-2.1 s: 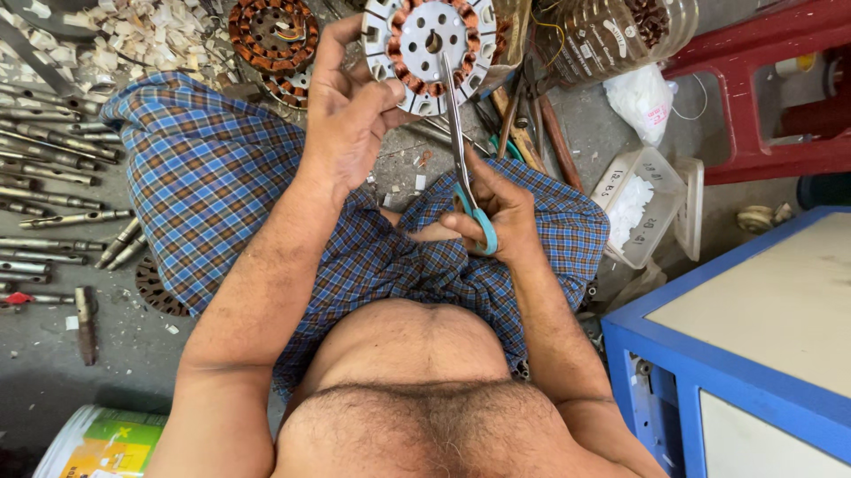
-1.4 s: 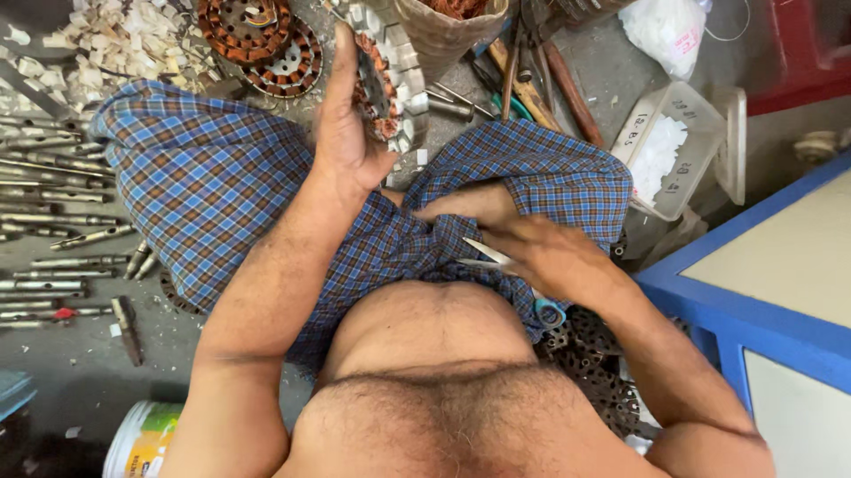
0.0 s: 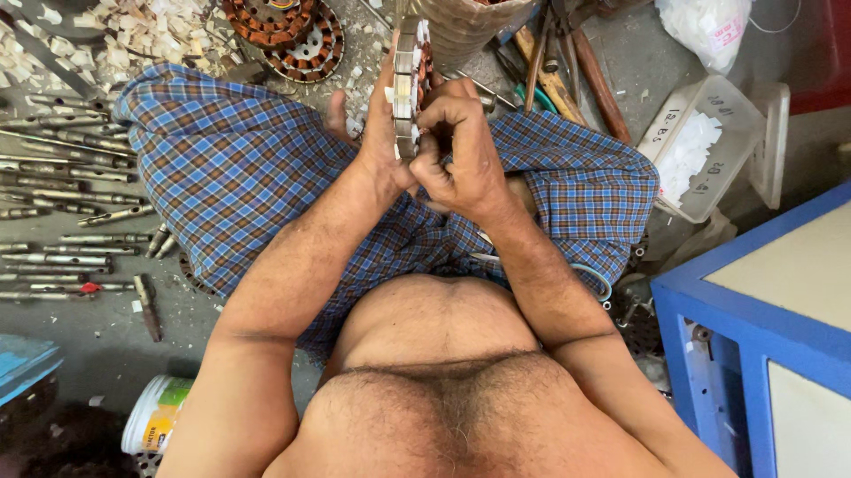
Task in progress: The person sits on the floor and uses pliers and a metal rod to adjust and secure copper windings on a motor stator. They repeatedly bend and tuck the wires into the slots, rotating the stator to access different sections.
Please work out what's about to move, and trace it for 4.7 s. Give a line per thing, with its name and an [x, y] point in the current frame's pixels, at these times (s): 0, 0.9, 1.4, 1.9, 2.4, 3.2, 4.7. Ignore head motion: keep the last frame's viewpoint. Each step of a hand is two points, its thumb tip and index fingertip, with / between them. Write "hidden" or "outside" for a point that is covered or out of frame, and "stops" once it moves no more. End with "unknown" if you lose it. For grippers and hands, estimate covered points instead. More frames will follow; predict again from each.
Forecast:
silver motor stator with inner copper windings: [408, 88] [389, 76] [406, 83] [396, 57] [405, 50] [425, 60] [462, 80]
scissors with blue handles: [543, 272] [543, 272] [543, 272] [543, 272] [526, 268] [570, 181] [531, 177]
small bundle of cut copper wire: [425, 77] [488, 113] [530, 105] hidden hidden hidden hidden
left hand: [386, 59]/[426, 57] [364, 62]/[420, 82] [385, 45]/[402, 65] [348, 19]/[380, 24] [388, 41]/[368, 18] [402, 58]/[366, 27] [455, 76]/[419, 49]
right hand: [428, 141]/[431, 115] [503, 117]/[515, 69] [545, 116]/[553, 73] [564, 54]/[577, 25] [550, 295]/[548, 272] [573, 250]/[587, 186] [527, 244]/[540, 175]

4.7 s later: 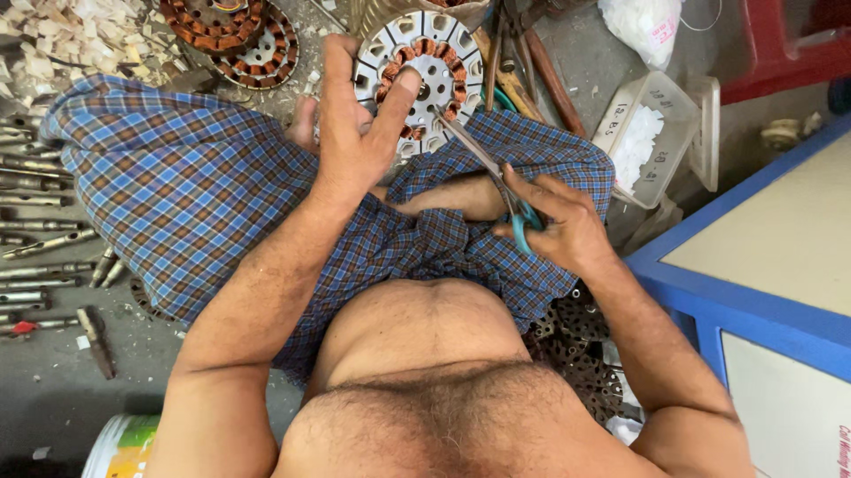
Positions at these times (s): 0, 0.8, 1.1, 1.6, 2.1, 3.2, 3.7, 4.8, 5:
silver motor stator with inner copper windings: [420, 85] [424, 114] [402, 95] [416, 99] [425, 102] [431, 110] [435, 111] [411, 97] [415, 99]
scissors with blue handles: [497, 179] [492, 220] [510, 272] [519, 269] [543, 272] stops
left hand: [413, 81]/[372, 56] [425, 98]/[401, 80] [398, 79]/[373, 54] [385, 76]/[395, 53] [386, 70]/[421, 69] [403, 81]/[421, 73] [406, 83]/[409, 76] [376, 72]/[411, 88] [382, 72]/[415, 87]
right hand: [498, 243]/[506, 173] [496, 279]/[490, 219] [505, 325]/[498, 239] [544, 291]/[519, 265] [442, 141]/[458, 91] [449, 149]/[481, 75] [456, 150]/[480, 57] [443, 137]/[468, 65] [436, 126]/[464, 61]

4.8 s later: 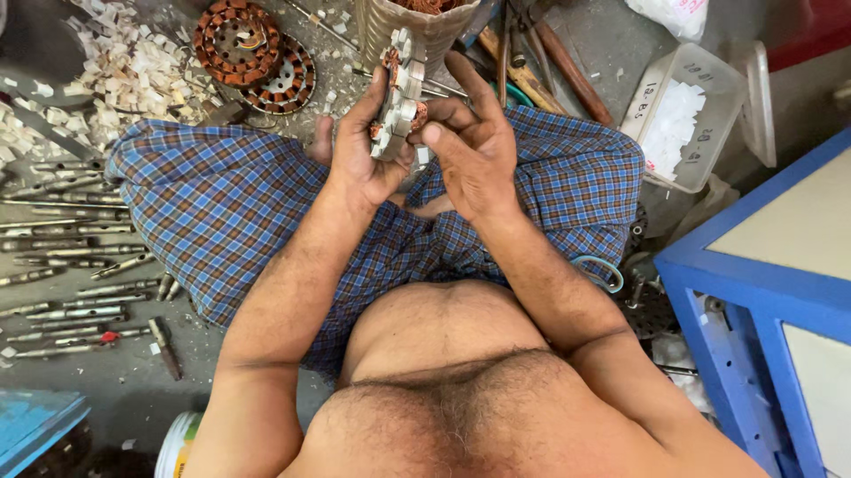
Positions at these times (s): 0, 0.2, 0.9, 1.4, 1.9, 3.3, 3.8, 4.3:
silver motor stator with inner copper windings: [399, 96] [402, 97] [381, 88] [403, 145] stops
small tuft of cut copper wire: [419, 117] [433, 118] [478, 120] [506, 136] [495, 156] [482, 153] [481, 167] [481, 175]
left hand: [371, 78]/[407, 89] [376, 77]/[410, 88] [356, 78]/[366, 75] [409, 132]/[379, 114] [481, 163]/[481, 124] [476, 156]/[474, 148] [477, 177]/[481, 159] [485, 188]/[491, 183]
right hand: [431, 131]/[454, 59] [426, 121]/[451, 56] [489, 122]/[505, 62] [514, 143]/[536, 80] [487, 173]/[503, 93] [490, 165]/[491, 157] [499, 159]/[514, 139] [495, 176]/[517, 142]

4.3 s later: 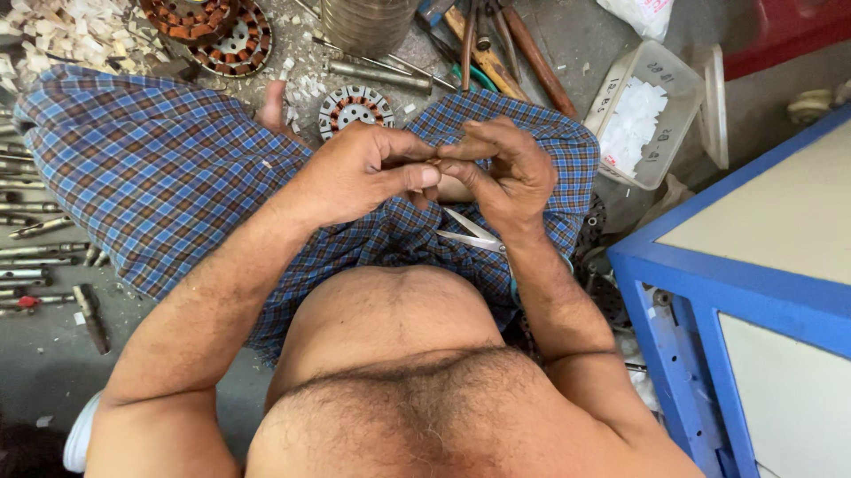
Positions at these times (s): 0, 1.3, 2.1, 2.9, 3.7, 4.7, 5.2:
small tuft of cut copper wire: [435, 162] [451, 175] [486, 143] [492, 137] [511, 129] hidden hidden
left hand: [437, 176]/[445, 172] [445, 183]/[449, 168] [468, 155]/[471, 128] [472, 154]/[480, 127] [474, 154]/[499, 111] [435, 120]/[425, 71] [315, 139]/[289, 102]
right hand: [450, 163]/[474, 128] [442, 192]/[465, 164] [480, 149]/[498, 133] [503, 139]/[499, 143] [536, 139]/[541, 108] unknown

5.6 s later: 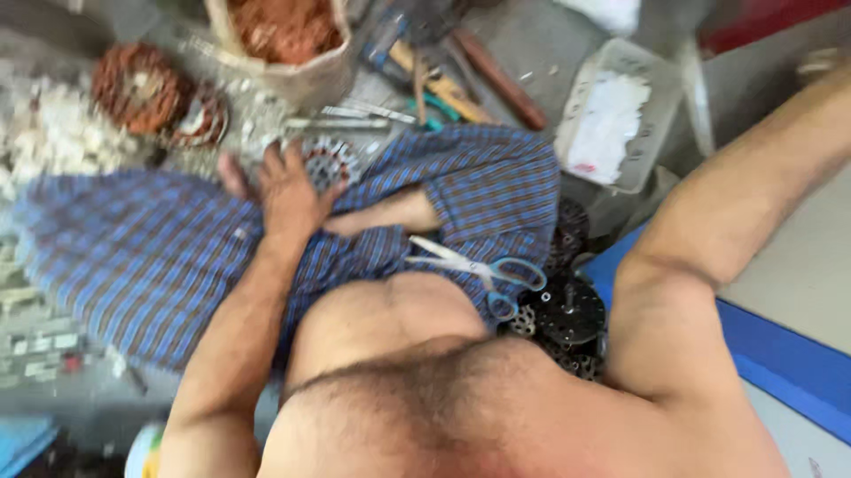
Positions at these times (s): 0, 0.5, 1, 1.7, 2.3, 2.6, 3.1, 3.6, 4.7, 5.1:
silver motor stator with inner copper windings: [326, 165] [327, 180] [305, 183] [233, 148] [194, 122] [194, 129] [226, 137] [218, 155] [241, 207] [222, 167]
pliers with green handles: [425, 109] [425, 109] [425, 109] [425, 109] [410, 140] [437, 137] [399, 158] [353, 189] [346, 250] [323, 314]
copper winding coil: hidden hidden hidden hidden hidden hidden hidden hidden [356, 198] [405, 235]
left hand: [338, 185]/[292, 139] [321, 161]/[299, 153] [278, 164]/[291, 148] [244, 148]/[230, 105] [239, 118]/[235, 86] [233, 119]/[228, 97] [267, 126]/[243, 105] [275, 132]/[252, 96] [324, 174]/[320, 136] [270, 132]/[246, 107]

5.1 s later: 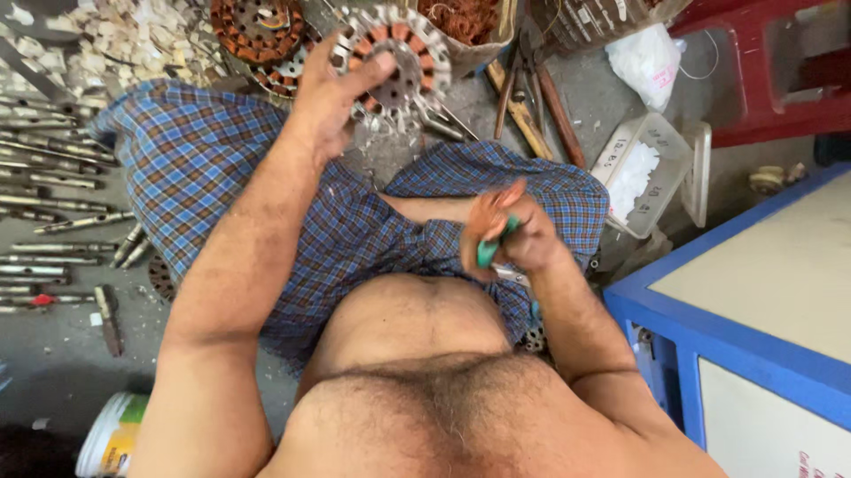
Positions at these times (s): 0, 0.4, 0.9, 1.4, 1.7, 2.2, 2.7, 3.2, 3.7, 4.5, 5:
silver motor stator with inner copper windings: [392, 70] [374, 30] [362, 27] [377, 34] outside outside outside outside [457, 11] [426, 19] outside
pliers with green handles: [492, 239] [538, 0] [528, 42] [533, 17] [550, 3] [561, 51] [546, 64] [533, 73] [505, 99] [551, 77] [512, 23]
copper winding coil: [503, 203] outside hidden hidden hidden hidden hidden hidden hidden hidden hidden
copper winding coil: hidden hidden hidden hidden hidden hidden hidden [478, 30] [477, 52] [564, 1] hidden
left hand: [387, 61]/[360, 29] [353, 34]/[372, 22] [368, 45]/[353, 13] [383, 49]/[373, 22] outside outside outside [455, 2]/outside [460, 30]/outside [418, 20]/[413, 4] outside
right hand: [500, 229]/[481, 233] [549, 28]/[554, 19] [537, 58]/[551, 64] [545, 44]/[557, 40] [521, 33]/[534, 28] [562, 83]/[570, 63] [541, 88]/[537, 104] [523, 95]/[534, 113] [507, 108]/[498, 154] [538, 99]/[529, 115] [512, 65]/[530, 60]

